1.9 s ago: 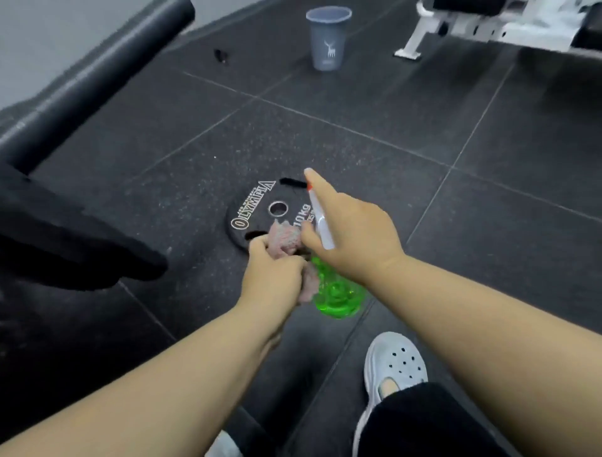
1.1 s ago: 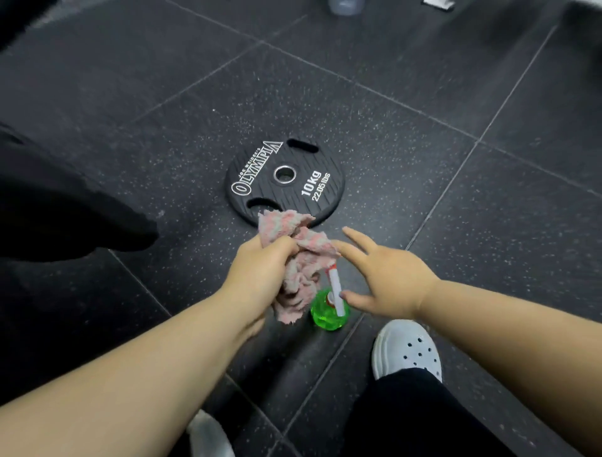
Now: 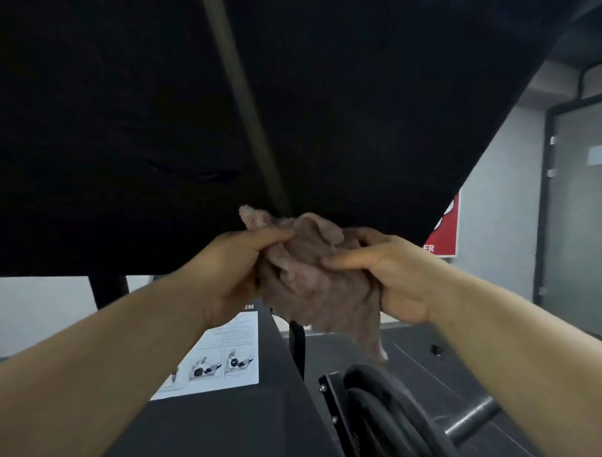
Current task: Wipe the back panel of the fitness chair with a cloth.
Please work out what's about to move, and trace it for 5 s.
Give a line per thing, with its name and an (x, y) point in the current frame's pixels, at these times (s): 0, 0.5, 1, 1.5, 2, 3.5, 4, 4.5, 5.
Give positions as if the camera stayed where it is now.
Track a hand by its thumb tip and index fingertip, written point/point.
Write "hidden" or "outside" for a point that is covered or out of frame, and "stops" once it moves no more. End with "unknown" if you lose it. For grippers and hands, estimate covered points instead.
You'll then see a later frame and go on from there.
pink and grey cloth: (318, 275) (294, 337) (277, 364) (264, 350) (294, 399) (217, 358) (257, 311) (466, 89) outside
left hand: (299, 235)/(307, 239) (232, 277)/(244, 289) (168, 328)/(190, 323) (251, 394)/(275, 390) (208, 403)/(248, 405) (222, 302)/(223, 337) (254, 254)/(266, 281) (410, 65)/(477, 41) outside
right hand: (317, 257)/(320, 240) (319, 314)/(323, 275) (333, 297)/(323, 273) (256, 286)/(187, 255) (327, 277)/(279, 246) (224, 356)/(199, 322) (329, 243)/(333, 227) (487, 40)/(482, 17) outside

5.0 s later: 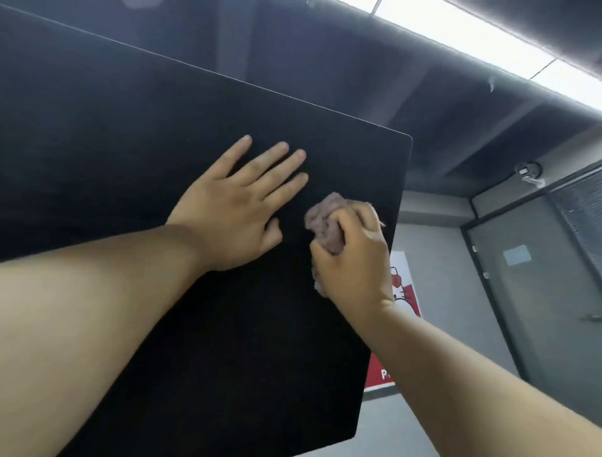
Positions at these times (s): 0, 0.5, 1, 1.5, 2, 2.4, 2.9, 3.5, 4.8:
pink and grey cloth: (329, 224) (333, 236) (364, 203) (359, 172) (330, 160) (351, 123) (341, 116) (306, 103) (93, 153)
left hand: (277, 218)/(293, 173) (276, 214)/(294, 169) (278, 213)/(295, 169) (276, 212)/(292, 170) (212, 183)/(222, 122) (187, 188)/(197, 126) (159, 193)/(176, 136) (116, 187)/(130, 127) outside
right hand: (320, 234)/(322, 229) (331, 255)/(323, 248) (362, 221)/(359, 215) (353, 193)/(352, 184) (318, 178)/(320, 168) (349, 139)/(347, 129) (335, 127)/(327, 118) (312, 116)/(307, 109) (96, 194)/(86, 153)

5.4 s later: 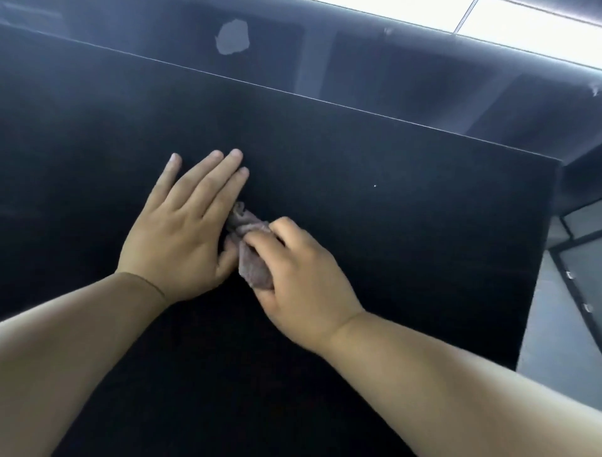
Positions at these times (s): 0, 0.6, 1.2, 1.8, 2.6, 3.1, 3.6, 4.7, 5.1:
pink and grey cloth: (252, 247) (273, 230) (280, 111) (332, 168) (282, 148) (286, 206) (207, 197) (112, 211) (67, 84)
left hand: (237, 222)/(236, 165) (263, 250)/(271, 203) (283, 125)/(282, 122) (323, 175)/(331, 160) (276, 171)/(277, 146) (273, 214)/(280, 198) (181, 200)/(195, 180) (102, 235)/(97, 199) (63, 112)/(44, 68)
right hand: (248, 271)/(244, 239) (266, 230)/(271, 187) (354, 198)/(363, 138) (354, 214)/(366, 158) (332, 251)/(363, 181) (319, 265)/(351, 189) (302, 272)/(339, 198) (250, 291)/(269, 213) (225, 239)/(210, 169)

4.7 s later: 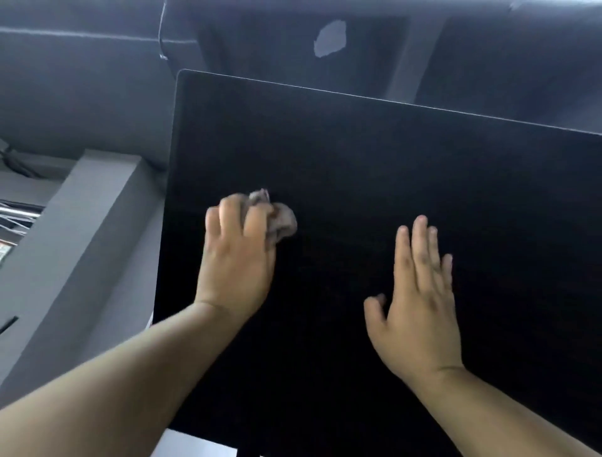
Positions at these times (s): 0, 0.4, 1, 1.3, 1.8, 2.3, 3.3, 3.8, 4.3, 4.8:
pink and grey cloth: (271, 216) (250, 116) (310, 111) (272, 178) (208, 218) (189, 257) (257, 231) (299, 220) (320, 227) (332, 301)
left hand: (263, 234)/(262, 205) (246, 137)/(237, 105) (300, 135)/(305, 110) (257, 188)/(271, 164) (203, 230)/(209, 201) (184, 273)/(189, 245) (241, 250)/(259, 226) (285, 227)/(291, 210) (306, 241)/(325, 224) (317, 307)/(339, 294)
right hand: (375, 294)/(403, 224) (361, 246)/(354, 183) (346, 247)/(344, 180) (335, 256)/(324, 182) (306, 280)/(294, 213) (308, 310)/(296, 244) (348, 344)/(323, 285) (381, 352)/(346, 302) (431, 376)/(389, 322) (437, 387)/(394, 331)

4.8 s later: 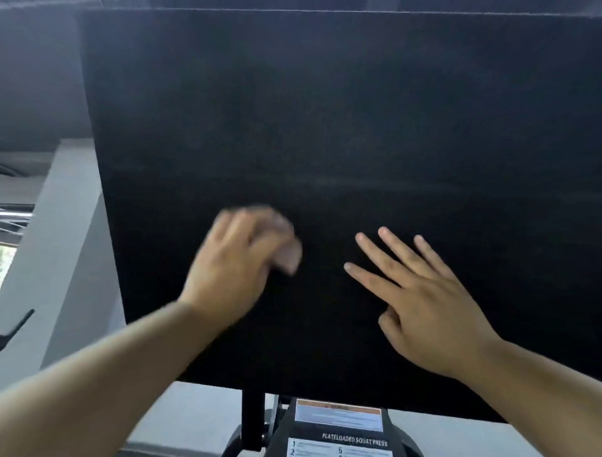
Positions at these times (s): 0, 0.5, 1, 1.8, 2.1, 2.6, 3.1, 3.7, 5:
pink and grey cloth: (280, 241) (291, 321) (314, 321) (356, 233) (374, 270) (416, 217) (406, 252) (408, 247) (475, 264)
left hand: (265, 248)/(288, 234) (277, 314)/(299, 304) (304, 315)/(313, 309) (345, 240)/(358, 221) (363, 273)/(370, 266) (400, 231)/(412, 210) (398, 247)/(413, 224) (335, 209)/(352, 167) (334, 207)/(350, 166)
right hand: (389, 308)/(350, 264) (404, 320)/(360, 278) (407, 330)/(365, 287) (468, 331)/(424, 277) (470, 338)/(428, 280) (504, 349)/(466, 285) (395, 273)/(406, 215) (418, 246)/(406, 231) (456, 268)/(456, 251)

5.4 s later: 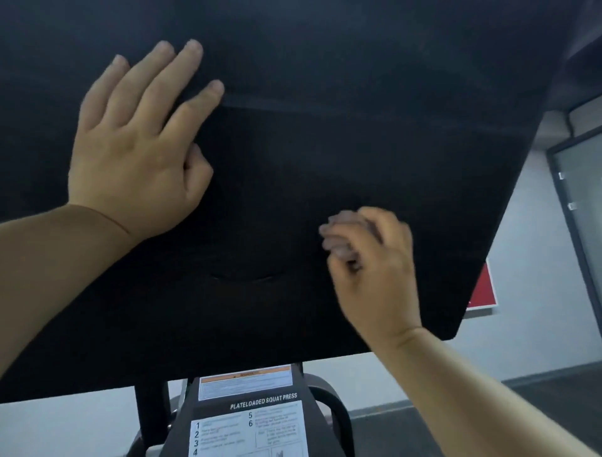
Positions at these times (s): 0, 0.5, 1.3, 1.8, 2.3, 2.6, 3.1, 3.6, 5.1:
pink and grey cloth: (344, 235) (350, 240) (458, 168) (411, 142) (380, 138) (396, 197) (419, 142) (414, 235) (524, 121)
left hand: (191, 138)/(204, 76) (282, 159)/(309, 114) (284, 158)/(308, 114) (286, 167)/(310, 117) (285, 170)/(310, 119) (378, 233)/(410, 161) (424, 189)/(424, 143) (406, 250)/(423, 243) (555, 138)/(515, 123)
right hand: (340, 246)/(324, 232) (361, 247)/(339, 230) (452, 184)/(447, 160) (418, 169)/(403, 143) (392, 151)/(378, 135) (382, 190)/(384, 131) (519, 177)/(508, 182) (524, 179)/(460, 190) (534, 201)/(469, 216)

